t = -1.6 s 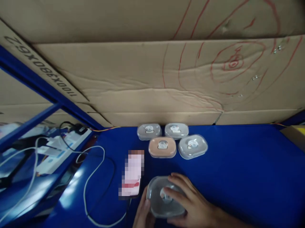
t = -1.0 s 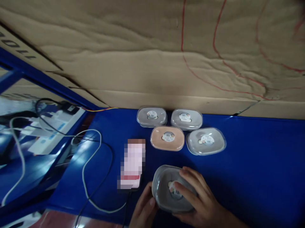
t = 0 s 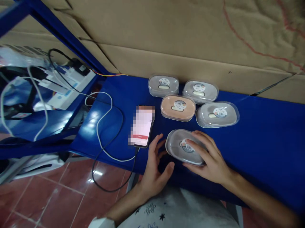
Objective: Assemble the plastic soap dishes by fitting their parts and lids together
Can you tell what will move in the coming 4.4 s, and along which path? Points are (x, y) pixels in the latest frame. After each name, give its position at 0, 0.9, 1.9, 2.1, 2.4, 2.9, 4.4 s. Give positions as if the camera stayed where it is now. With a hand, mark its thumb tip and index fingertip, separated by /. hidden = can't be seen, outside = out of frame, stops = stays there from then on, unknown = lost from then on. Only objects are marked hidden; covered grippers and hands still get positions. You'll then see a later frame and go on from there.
clear soap dish lid with sticker: (186, 146) (171, 142) stops
grey slotted soap dish tray: (185, 149) (171, 145) stops
clear soap dish lid with sticker: (218, 113) (217, 122) (217, 169) (217, 174) (224, 153) (220, 136) (222, 159)
grey slotted soap dish tray: (217, 117) (215, 122) (215, 175) (215, 188) (211, 179) (212, 185) (212, 169)
cream soap dish base: hidden hidden hidden hidden (210, 178) (211, 181) (203, 178)
left hand: (171, 161)/(159, 138) (175, 162)/(181, 151) (197, 180)/(213, 180) (201, 183)/(213, 179) (197, 177)/(202, 174) (199, 183)/(202, 179) (198, 186)/(200, 183)
right hand: (185, 161)/(185, 141) (215, 134)/(218, 118) (212, 169)/(209, 149) (211, 171)/(207, 150) (218, 150)/(220, 132) (214, 136)/(217, 121) (214, 165)/(211, 156)

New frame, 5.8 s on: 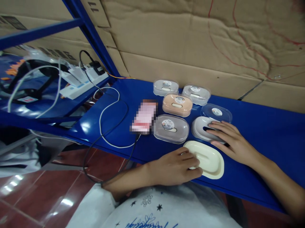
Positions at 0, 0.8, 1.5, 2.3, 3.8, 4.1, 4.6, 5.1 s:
clear soap dish lid with sticker: (171, 127) (171, 127) (175, 128) (178, 136) (183, 107) stops
grey slotted soap dish tray: (171, 130) (171, 130) (175, 132) (178, 139) (176, 133) (175, 131) (176, 129) (181, 119)
cream soap dish base: hidden hidden hidden hidden (174, 133) (174, 131) (175, 131) (177, 156)
grey slotted soap dish tray: (209, 129) (218, 124) stops
cream soap dish base: (204, 159) (204, 148) (216, 157) stops
peach soap dish with clear lid: (177, 105) (177, 105) (177, 106) hidden (253, 114) stops
left hand: (196, 171)/(198, 171) (180, 144)/(183, 133) (180, 146)/(186, 138) (184, 151)/(187, 137) (177, 151)/(180, 152) (176, 151)/(180, 153) (177, 151)/(181, 152) (188, 171)/(189, 164)
right hand: (212, 142)/(206, 132) (204, 161)/(196, 144) (176, 116)/(172, 98) unknown

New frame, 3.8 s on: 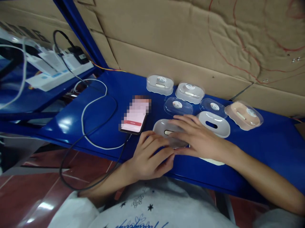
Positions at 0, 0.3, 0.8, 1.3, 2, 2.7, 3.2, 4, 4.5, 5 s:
grey slotted soap dish tray: (170, 133) (169, 131) (170, 129) (176, 119) (172, 124) (172, 124) (171, 124) (170, 135) (174, 141) (174, 140)
cream soap dish base: (169, 133) (169, 131) (170, 131) (170, 156) (173, 161) (183, 135) (181, 160) (170, 135) (174, 141) (174, 140)
left hand: (171, 153)/(174, 154) (170, 153)/(174, 154) (172, 152)/(176, 154) (181, 172)/(182, 165) (172, 179)/(182, 157) (160, 152)/(149, 119) (178, 163)/(184, 156) (148, 127)/(173, 129) (164, 134)/(175, 132) (162, 131)/(175, 131)
right hand: (174, 150)/(168, 135) (173, 146)/(165, 130) (173, 146)/(166, 130) (178, 134)/(173, 120) (179, 147)/(169, 134) (185, 159)/(183, 114) (181, 131)/(172, 126) (182, 152)/(176, 146) (184, 124)/(180, 109) (186, 114)/(183, 105)

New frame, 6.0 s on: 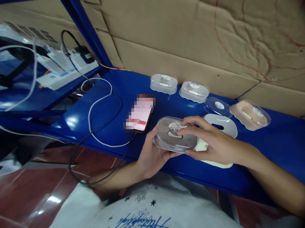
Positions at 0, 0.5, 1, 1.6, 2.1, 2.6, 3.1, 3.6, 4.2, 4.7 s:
clear soap dish lid with sticker: (175, 132) (190, 130) (290, 154) (261, 138) (268, 139) stops
grey slotted soap dish tray: (175, 137) (190, 134) (284, 155) (258, 141) (265, 142) stops
clear soap dish lid with sticker: (219, 107) (219, 107) (219, 107) (219, 107) (219, 107) (219, 107) (219, 107) (218, 108) (216, 121) (216, 121)
grey slotted soap dish tray: (220, 127) (220, 127) (220, 127) (220, 127) (220, 127) (219, 126) (195, 148) (191, 143) (186, 140) (186, 139)
cream soap dish base: (213, 155) (213, 155) (213, 155) (213, 155) (198, 147) (183, 143) (192, 153) (189, 143) (186, 139) (185, 139)
left hand: (159, 125)/(177, 127) (161, 128)/(185, 128) (184, 157)/(193, 150) (186, 159)/(194, 158) (178, 140)/(180, 129) (172, 134)/(182, 134) (183, 150)/(191, 145) (176, 142)/(183, 131) (168, 130)/(179, 129) (166, 128)/(179, 129)
right hand: (189, 151)/(177, 135) (198, 151)/(191, 127) (275, 165)/(299, 150) (253, 156)/(261, 140) (200, 167)/(195, 157) (206, 134)/(206, 123) (188, 170)/(179, 156) (208, 122)/(213, 109) (195, 157)/(187, 144) (204, 148)/(197, 131)

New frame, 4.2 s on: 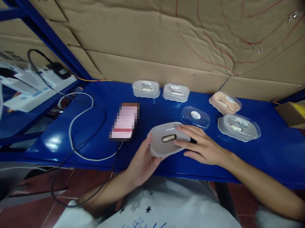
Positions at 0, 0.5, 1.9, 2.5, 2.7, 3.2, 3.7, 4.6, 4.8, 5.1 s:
clear soap dish lid with sticker: (195, 117) (195, 117) (174, 142) (188, 124) (196, 115) (206, 107) stops
grey slotted soap dish tray: (169, 139) (169, 139) (173, 146) (187, 127) (195, 119) (205, 110) stops
clear soap dish lid with sticker: (176, 91) (176, 91) (176, 91) (176, 91) (176, 91) (176, 91) (180, 106) (167, 107) (167, 103) (168, 101)
grey slotted soap dish tray: (176, 94) (176, 94) (176, 94) (176, 94) (176, 94) (176, 94) (179, 110) (166, 145) (165, 144) (163, 143)
left hand: (152, 133)/(164, 131) (151, 132)/(164, 130) (159, 139)/(170, 138) (162, 140)/(165, 129) (165, 144)/(172, 135) (167, 147)/(174, 143) (165, 143)/(170, 136) (146, 130)/(159, 133) (146, 131)/(159, 134) (146, 132)/(161, 131)
right hand: (183, 154)/(173, 144) (188, 144)/(180, 130) (181, 161)/(175, 138) (190, 138)/(190, 117) (195, 128)/(198, 110) (190, 107)/(196, 91) (173, 117)/(176, 98) (170, 118)/(164, 106) (174, 110)/(167, 100) (165, 163)/(155, 130)

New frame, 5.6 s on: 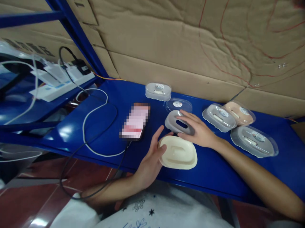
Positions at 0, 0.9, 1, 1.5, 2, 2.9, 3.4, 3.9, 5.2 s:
clear soap dish lid with sticker: (220, 116) (220, 116) (218, 114) (214, 119) (211, 116) (217, 112) stops
grey slotted soap dish tray: (218, 119) (218, 119) (216, 117) (211, 123) (187, 168) (187, 166) (188, 165) (211, 126) (215, 125)
cream soap dish base: hidden hidden hidden hidden (185, 166) (185, 164) (178, 173) (185, 170) (216, 151)
cream soap dish base: (178, 153) (173, 148) (173, 148) (172, 145) stops
left hand: (167, 143)/(163, 126) (184, 172)/(184, 161) (183, 173)/(186, 164) (186, 193)/(182, 146) (186, 210)/(174, 143) (183, 199)/(173, 138) (186, 203)/(172, 138) (186, 202)/(181, 147) (173, 175)/(185, 168)
right hand: (179, 134)/(176, 117) (212, 125)/(210, 114) (216, 120)/(223, 104) (208, 134)/(217, 109) (206, 128)/(212, 106) (195, 194)/(183, 155) (200, 195)/(186, 163) (210, 135)/(207, 125) unknown

